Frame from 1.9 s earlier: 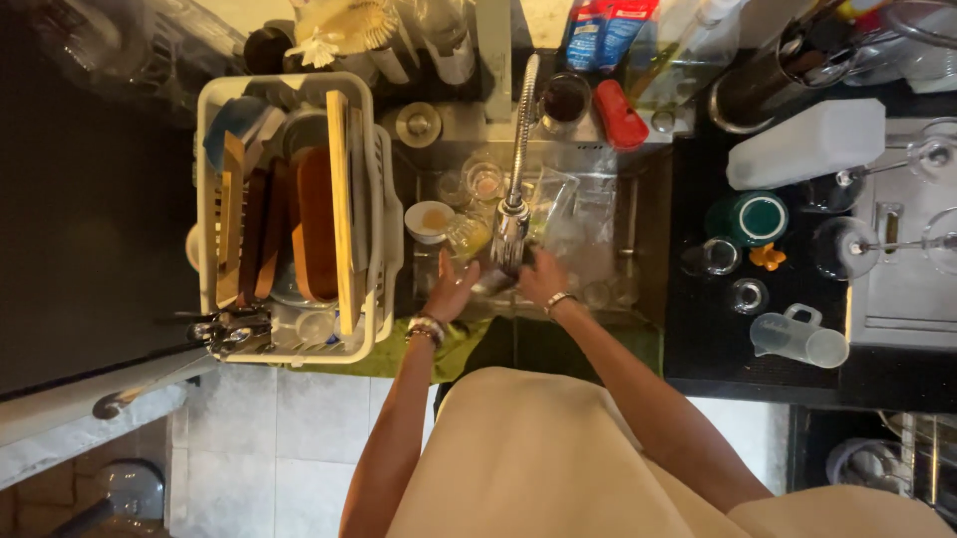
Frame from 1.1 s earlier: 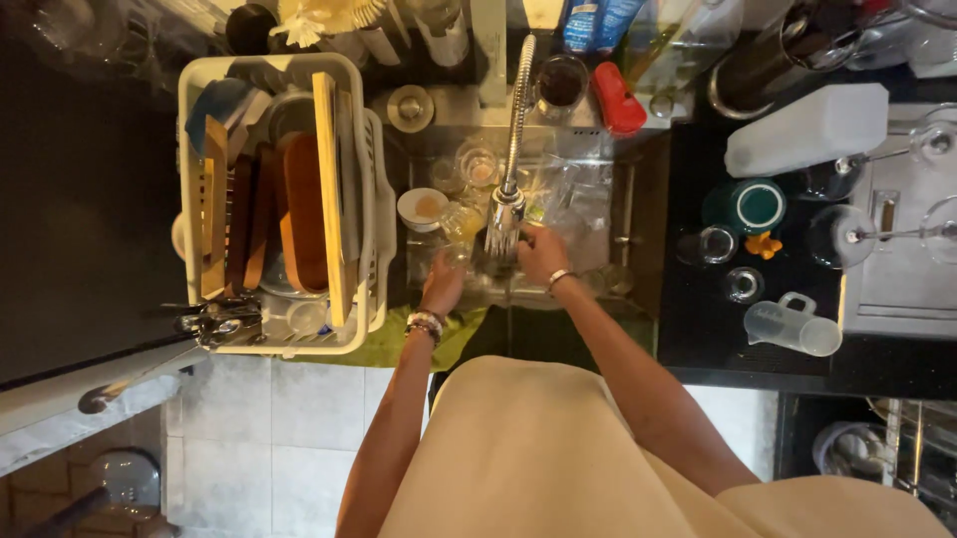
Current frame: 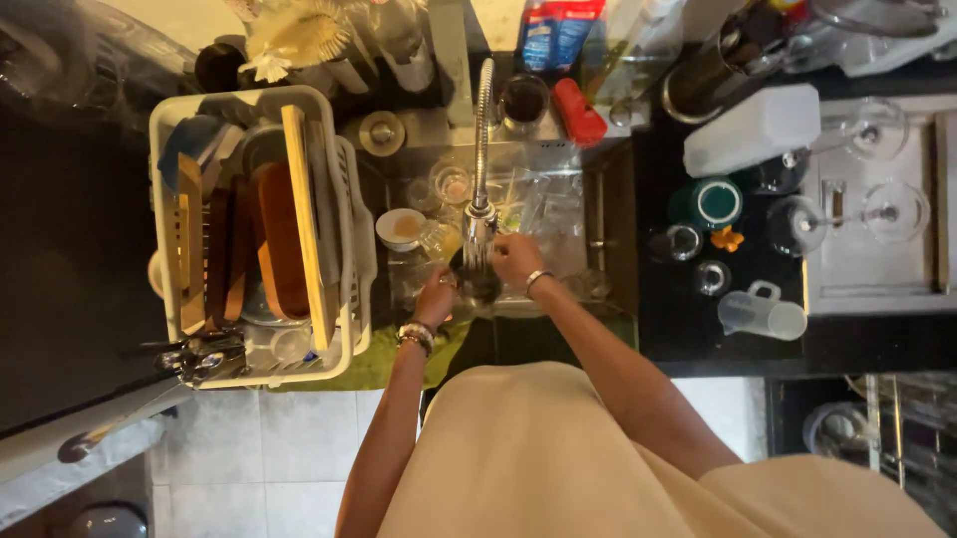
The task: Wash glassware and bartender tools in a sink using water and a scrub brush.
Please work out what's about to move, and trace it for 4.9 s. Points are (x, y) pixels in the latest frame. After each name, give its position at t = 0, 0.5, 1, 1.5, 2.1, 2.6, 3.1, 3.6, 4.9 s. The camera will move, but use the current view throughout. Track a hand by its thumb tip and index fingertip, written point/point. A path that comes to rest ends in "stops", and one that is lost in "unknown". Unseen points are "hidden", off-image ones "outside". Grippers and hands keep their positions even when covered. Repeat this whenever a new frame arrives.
small steel pot with handle: (477, 278) (477, 256) (465, 270) (472, 270) (485, 271) (549, 258) (718, 330) (497, 259) (681, 305)
left hand: (451, 282)/(451, 269) (436, 301)/(436, 291) (435, 272)/(440, 267) (435, 264)/(448, 270) (482, 264)/(450, 254) (561, 259)/(542, 225) (545, 290)/(541, 284) (511, 269)/(489, 245) (435, 292)/(427, 257)
right hand: (495, 252)/(495, 250) (497, 249)/(494, 241) (485, 251)/(492, 254) (491, 250)/(487, 239) (501, 262)/(495, 270) (531, 285)/(563, 231) (678, 329)/(750, 328) (494, 287)/(514, 238) (641, 332)/(708, 308)

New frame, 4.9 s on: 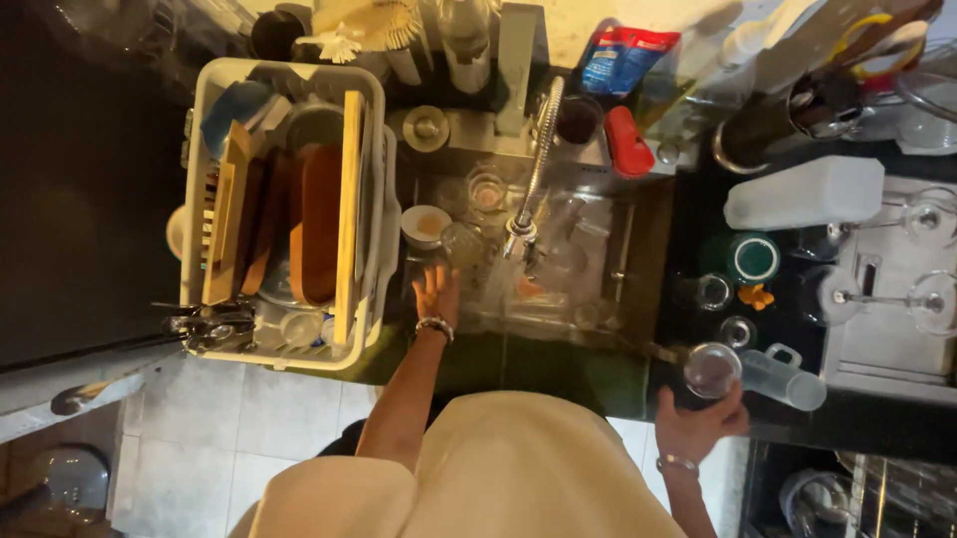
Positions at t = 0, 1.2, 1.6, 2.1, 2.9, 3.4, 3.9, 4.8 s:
tall clear glass carafe: hidden (500, 268) (504, 274) (507, 279) (489, 283) (490, 285) (505, 276) (527, 282)
left hand: (451, 302)/(450, 265) (483, 308)/(462, 265) (476, 306)/(456, 266) (477, 309)/(461, 273) (472, 270)/(482, 276) (470, 263)/(463, 260) (477, 260)/(505, 268) (528, 273)/(538, 292)
right hand: (664, 389)/(741, 380) (493, 294)/(518, 261) (497, 298)/(520, 263) (503, 305)/(524, 263) (505, 291)/(525, 273) (527, 273)/(507, 281) (499, 303)/(521, 260) (595, 322)/(592, 297)

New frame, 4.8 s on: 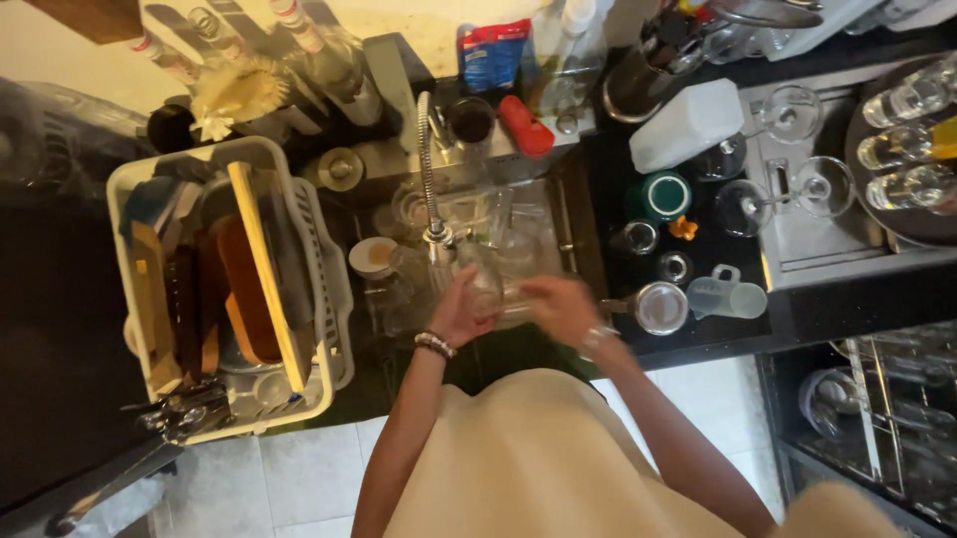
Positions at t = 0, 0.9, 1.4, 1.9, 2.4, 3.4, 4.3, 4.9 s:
tall clear glass carafe: (476, 278) (534, 267) (779, 301) (749, 301) stops
clear drinking glass: (421, 263) (421, 263) (421, 263) (417, 257) (447, 273) (464, 278) (458, 274) (606, 235)
left hand: (471, 270)/(489, 284) (510, 259)/(545, 282) (456, 304)/(437, 299) (429, 254)/(382, 253) (413, 268)/(433, 269) (445, 258)/(467, 273) (462, 269)/(449, 250) (497, 283)/(482, 258)
right hand: (542, 295)/(534, 274) (541, 308)/(568, 246) (765, 306)/(821, 305) (655, 350)/(661, 347) (468, 283)/(468, 261) (464, 268)/(477, 260) (470, 287)/(472, 250) (586, 246)/(624, 214)

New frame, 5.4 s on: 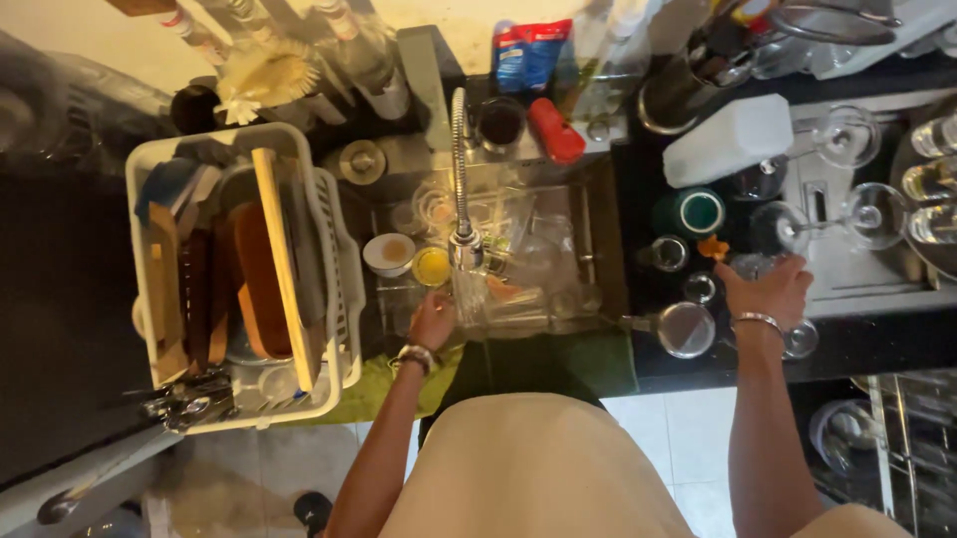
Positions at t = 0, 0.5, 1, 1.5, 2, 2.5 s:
clear drinking glass: (755, 272) (750, 265) (718, 282) stops
clear glass tumbler: hidden hidden (495, 297) (472, 288) (460, 284) (460, 290)
left hand: (452, 305)/(447, 298) (514, 292)/(514, 280) (499, 283)/(501, 279) (481, 326)/(446, 280) (433, 318)/(414, 288) (440, 321)/(434, 292)
right hand: (718, 268)/(790, 262) (714, 257)/(744, 258) (611, 257)/(617, 240) (464, 317)/(480, 291) (454, 301)/(468, 251) (458, 308)/(470, 249)

